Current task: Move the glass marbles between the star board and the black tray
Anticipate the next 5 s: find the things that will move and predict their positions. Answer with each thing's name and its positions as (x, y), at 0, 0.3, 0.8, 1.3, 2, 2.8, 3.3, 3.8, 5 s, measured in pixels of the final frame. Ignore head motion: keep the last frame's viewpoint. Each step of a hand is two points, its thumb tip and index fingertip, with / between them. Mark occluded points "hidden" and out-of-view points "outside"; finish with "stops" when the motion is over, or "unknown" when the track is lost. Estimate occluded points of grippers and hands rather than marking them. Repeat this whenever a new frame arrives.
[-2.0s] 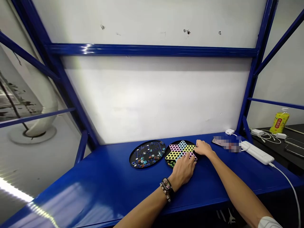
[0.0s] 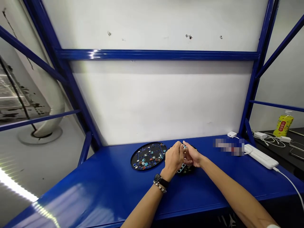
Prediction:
handful of yellow-green glass marbles: hidden hidden (197, 146) (193, 151) (192, 152) (191, 153) (189, 156) (188, 152) (191, 150)
left hand: (182, 145)/(183, 150) (188, 149)/(188, 149) (193, 172)/(192, 171) (195, 171)/(185, 178) (186, 153)/(186, 157) (194, 173)/(188, 180) (183, 154)/(183, 163) (185, 153)/(184, 155) (186, 175)/(184, 176)
right hand: (183, 142)/(183, 153) (186, 143)/(188, 150) (195, 137)/(196, 144) (189, 141)/(191, 148) (180, 148)/(187, 155) (185, 145)/(188, 152) (181, 151)/(184, 156) (183, 144)/(188, 152) (186, 144)/(187, 149)

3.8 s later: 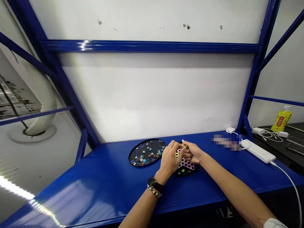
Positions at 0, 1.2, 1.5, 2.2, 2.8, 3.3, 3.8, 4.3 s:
handful of yellow-green glass marbles: (186, 148) (189, 146) (187, 149) (189, 145) (188, 147) (186, 150) (175, 155) hidden
left hand: (183, 149)/(183, 151) (185, 171)/(182, 172) (179, 156)/(178, 159) (185, 167)/(186, 166) (186, 171)/(190, 175) (179, 155)/(179, 156) (172, 152)/(174, 153) (151, 145)/(150, 147)
right hand: (181, 140)/(186, 148) (185, 140)/(185, 145) (181, 144)/(182, 150) (185, 139)/(187, 145) (184, 140)/(184, 146) (182, 142)/(180, 148) (169, 145)/(170, 153) (149, 149)/(149, 148)

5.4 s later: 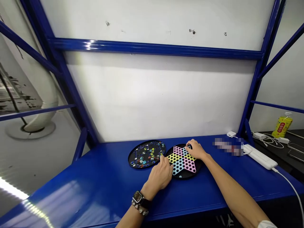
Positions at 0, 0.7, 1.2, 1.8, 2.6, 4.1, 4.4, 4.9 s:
left hand: (172, 165)/(169, 167) (173, 166)/(170, 168) (174, 164)/(171, 169) (174, 164)/(170, 172) (159, 149)/(158, 158) (159, 159)/(160, 158) (169, 172)/(167, 176) (168, 176)/(165, 179)

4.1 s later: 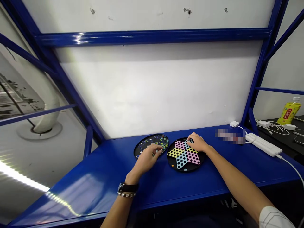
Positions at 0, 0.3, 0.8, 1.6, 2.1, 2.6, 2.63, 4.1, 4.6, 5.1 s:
left hand: (162, 151)/(164, 150) (173, 163)/(171, 166) (173, 166)/(170, 169) (163, 153)/(159, 159) (150, 150)/(152, 150) (150, 148)/(150, 148) (150, 149)/(151, 149) (158, 156)/(159, 152) (160, 154)/(160, 154) (171, 155)/(171, 155)

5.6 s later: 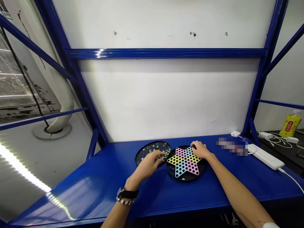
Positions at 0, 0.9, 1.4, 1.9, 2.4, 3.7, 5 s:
left hand: (162, 159)/(165, 156) (168, 150)/(168, 149) (171, 149)/(172, 148) (159, 151)/(164, 150) (136, 159)/(142, 157) (154, 148)/(157, 146) (167, 162)/(170, 162)
right hand: (193, 148)/(191, 147) (199, 150)/(190, 146) (199, 150)/(190, 147) (198, 150)/(190, 147) stops

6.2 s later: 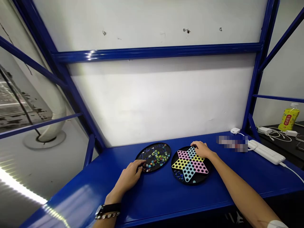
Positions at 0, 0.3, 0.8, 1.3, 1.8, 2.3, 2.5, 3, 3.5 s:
left hand: (142, 166)/(146, 161) (143, 167)/(146, 162) (146, 172)/(146, 174) (146, 167)/(149, 170) (142, 163)/(147, 159) (147, 165)/(149, 155) (158, 154)/(159, 147) (160, 153)/(159, 155) (153, 146)/(156, 146)

